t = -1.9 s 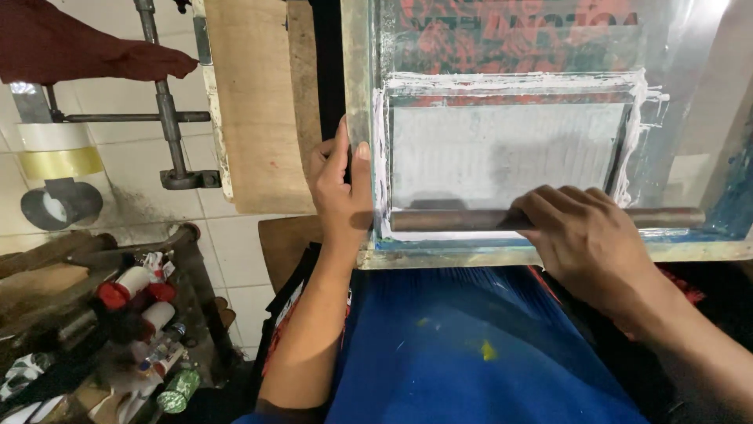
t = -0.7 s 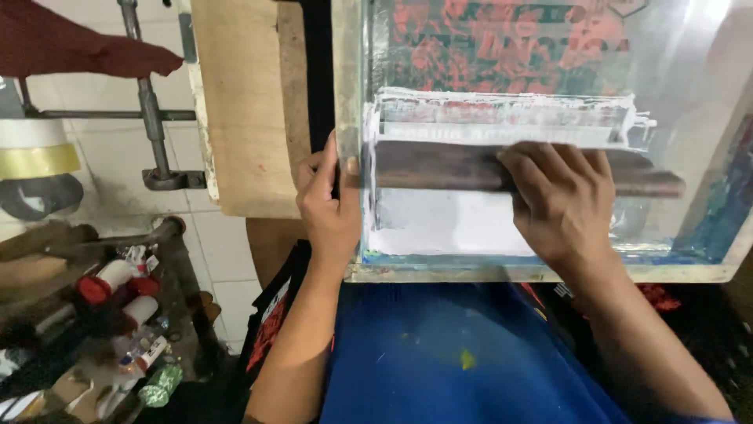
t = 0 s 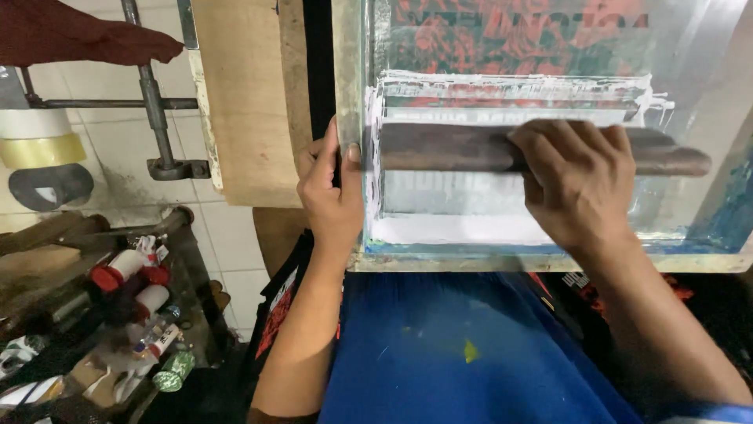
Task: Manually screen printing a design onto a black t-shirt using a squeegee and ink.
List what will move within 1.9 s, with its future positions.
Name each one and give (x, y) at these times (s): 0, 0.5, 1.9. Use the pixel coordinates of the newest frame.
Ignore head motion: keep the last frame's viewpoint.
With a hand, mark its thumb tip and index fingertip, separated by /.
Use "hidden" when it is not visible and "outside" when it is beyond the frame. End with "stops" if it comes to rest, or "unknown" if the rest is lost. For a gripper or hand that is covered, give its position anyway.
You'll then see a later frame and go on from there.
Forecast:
wooden squeegee: (542, 150) (520, 264) (510, 262)
screen printing frame: (553, 127) (578, 148) (554, 132)
right hand: (533, 148)/(517, 138) (511, 263)/(498, 254) (535, 73)/(551, 94)

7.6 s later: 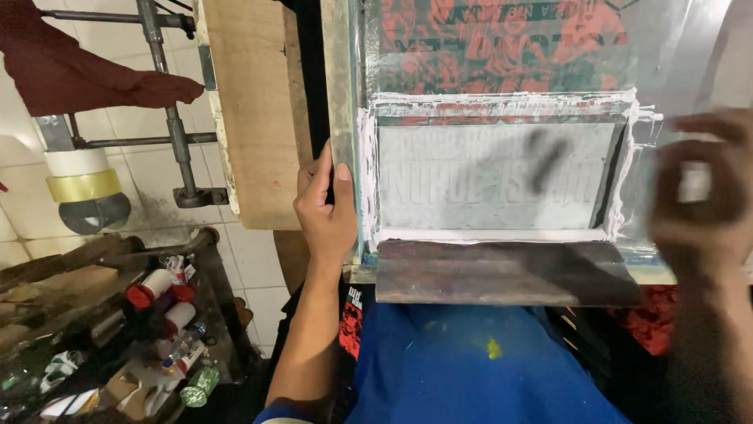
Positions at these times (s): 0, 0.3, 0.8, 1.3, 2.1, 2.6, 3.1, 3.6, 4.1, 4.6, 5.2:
screen printing frame: (547, 137) (531, 138) (512, 142) (525, 139) (541, 146) (546, 148) (562, 150) (555, 153) (557, 151) (567, 151) (555, 145)
right hand: (680, 164)/(662, 161) (392, 184)/(392, 100) (401, 177)/(404, 76) (471, 129)/(426, 130) (454, 187)/(463, 90) (542, 142)/(552, 104) (722, 201)/(718, 211) (445, 195)/(460, 79) (591, 126)/(597, 84) (739, 192)/outside (583, 191)/(690, 82)

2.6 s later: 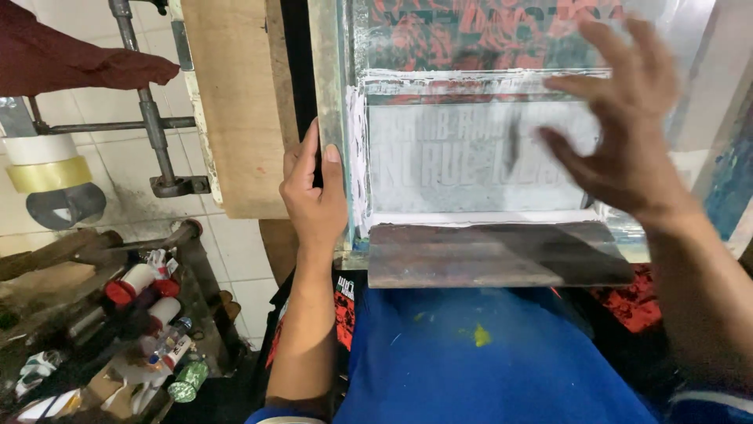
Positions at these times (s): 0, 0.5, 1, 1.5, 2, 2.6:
screen printing frame: (541, 127) (557, 130) (550, 133) (551, 131) (561, 132) (547, 126)
right hand: (537, 121)/(549, 80) (709, 181)/(704, 191) (437, 179)/(453, 55) (586, 105)/(594, 59) (728, 171)/outside (576, 173)/(684, 59)

